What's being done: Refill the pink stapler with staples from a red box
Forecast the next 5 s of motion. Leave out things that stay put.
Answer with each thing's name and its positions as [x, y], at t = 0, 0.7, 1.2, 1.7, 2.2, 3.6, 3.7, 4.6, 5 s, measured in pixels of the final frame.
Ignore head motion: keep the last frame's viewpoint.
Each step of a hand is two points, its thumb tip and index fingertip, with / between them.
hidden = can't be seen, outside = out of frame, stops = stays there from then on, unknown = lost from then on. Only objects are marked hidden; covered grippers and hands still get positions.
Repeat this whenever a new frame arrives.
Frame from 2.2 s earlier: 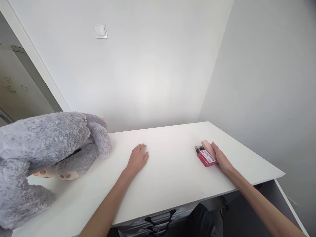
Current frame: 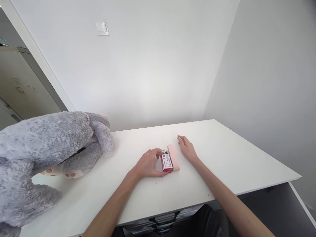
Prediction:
red and white staple box: [167, 161] [147, 150] [133, 151] [136, 151] [141, 153] [138, 153] [138, 153] [129, 158] [129, 158]
red and white staple box: [167, 169] [148, 155] [134, 156] [133, 155] [134, 155] [134, 156] [133, 156] [122, 163] [122, 163]
red and white staple box: [168, 171] [148, 159] [134, 158] hidden hidden hidden hidden [115, 168] [115, 168]
black binder clip: [165, 152] [165, 152] [165, 152] [165, 152] [165, 152] [165, 152] [165, 152] [166, 152] [142, 145]
left hand: [168, 175]/[164, 157] [148, 159]/[144, 143] [134, 159]/[128, 144] [139, 157]/[131, 144] [143, 159]/[137, 147] [140, 156]/[137, 149] [140, 156]/[137, 149] [167, 168]/[172, 157] [148, 155]/[148, 149]
right hand: [180, 139]/[177, 137] [179, 139]/[177, 137] [179, 139]/[176, 138] [178, 140]/[176, 138] [178, 141]/[176, 138] [177, 142]/[176, 140] [176, 143]/[175, 141] [173, 142]/[169, 150] [174, 142]/[169, 151]

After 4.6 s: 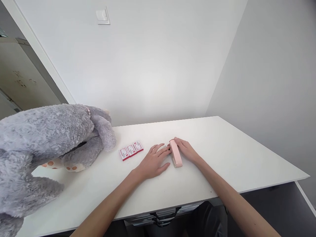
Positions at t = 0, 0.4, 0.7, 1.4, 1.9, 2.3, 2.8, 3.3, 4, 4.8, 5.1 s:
pink stapler: [176, 153] [175, 154] [175, 153] [176, 152] [172, 150] [170, 150] [167, 153] [166, 154] [167, 155] stops
black binder clip: [168, 148] [143, 140] [137, 142] [133, 144] stops
left hand: [168, 164]/[174, 152] [149, 150]/[149, 144] [147, 151]/[143, 144] [148, 152]/[143, 143] [155, 156]/[157, 150] [160, 156]/[161, 151] [162, 158]/[163, 154] [164, 160]/[163, 159] [166, 162]/[164, 160] [166, 163]/[168, 162] [165, 162]/[166, 163]
right hand: [175, 138]/[171, 146] [176, 138]/[170, 147] [172, 146]/[169, 146] [172, 146]/[169, 143] [170, 150]/[166, 146] [168, 151]/[166, 148] [167, 154]/[163, 151] [167, 153]/[163, 152] [169, 151]/[164, 151] [169, 152]/[163, 153] [169, 153]/[163, 153]

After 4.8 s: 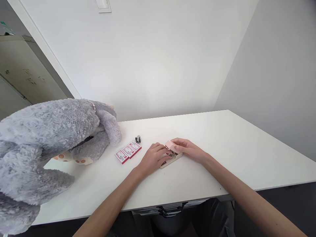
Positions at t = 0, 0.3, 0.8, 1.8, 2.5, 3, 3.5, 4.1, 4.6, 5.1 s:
pink stapler: [172, 151] [172, 152] [171, 153] [171, 155] [172, 155] [172, 148] [174, 142] [168, 140] stops
silver strip of staples: hidden hidden hidden hidden hidden [161, 143] [164, 148] [167, 151] [168, 151] [177, 132]
left hand: [171, 157]/[174, 157] [171, 156]/[172, 158] [170, 156]/[171, 157] [171, 157]/[173, 158] [171, 156]/[172, 157] [161, 141]/[159, 145] [164, 145]/[162, 147] [167, 147]/[164, 143] [168, 148]/[166, 145] [176, 164]/[181, 155]
right hand: [175, 146]/[169, 147] [175, 148]/[169, 148] [175, 149]/[167, 148] [175, 149]/[166, 146] [175, 149]/[166, 146] [175, 142]/[169, 140] [173, 140]/[170, 138] [170, 153]/[167, 144] [170, 154]/[167, 149] [180, 134]/[177, 134]

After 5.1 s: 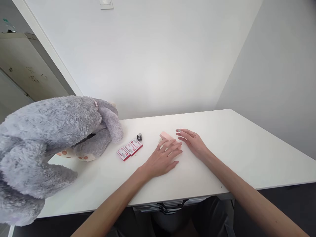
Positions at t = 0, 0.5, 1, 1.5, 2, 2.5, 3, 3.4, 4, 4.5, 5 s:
pink stapler: [167, 138] [147, 131] [142, 130] [145, 134] stops
red and white staple box: [136, 144] [136, 144] [136, 144] hidden hidden hidden hidden [163, 153] [168, 153] [166, 143] [164, 142]
silver strip of staples: [178, 130] [178, 131] [178, 132] [178, 132] [178, 132] [178, 132] [179, 133] [175, 151] [174, 150] [175, 141] [175, 140]
left hand: [177, 161]/[182, 153] [161, 147]/[163, 138] [158, 146]/[154, 136] [155, 145]/[150, 135] [152, 144]/[146, 133] [150, 143]/[145, 132] [156, 140]/[149, 130] [173, 159]/[166, 146] [174, 157]/[169, 142] [170, 148]/[165, 140] [168, 146]/[163, 139]
right hand: [181, 132]/[178, 132] [182, 131]/[179, 132] [181, 131]/[178, 132] [181, 131]/[178, 133] [182, 131]/[178, 133] [182, 131]/[178, 132] [182, 131]/[178, 132] [178, 151]/[173, 152] [176, 151]/[171, 151] [177, 142]/[171, 141] [178, 141]/[172, 140]

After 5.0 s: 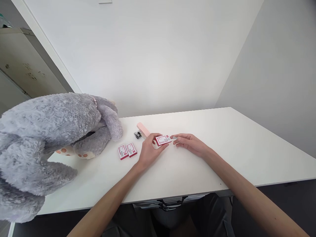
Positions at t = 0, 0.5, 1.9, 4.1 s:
red and white staple box: [163, 140] [164, 141] [173, 153] [178, 161]
left hand: [168, 143]/[162, 137] [169, 146]/[165, 138] [179, 157]/[175, 156] unknown
right hand: [178, 139]/[172, 138] [178, 141]/[172, 140] [173, 150]/[171, 148] [174, 147]/[171, 151]

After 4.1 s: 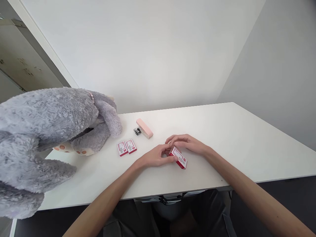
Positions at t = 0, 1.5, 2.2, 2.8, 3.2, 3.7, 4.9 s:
red and white staple box: [178, 157] [163, 143] [159, 146] [147, 146] [138, 146] stops
right hand: [174, 144]/[171, 148] [174, 135]/[178, 140] [174, 136]/[178, 141] stops

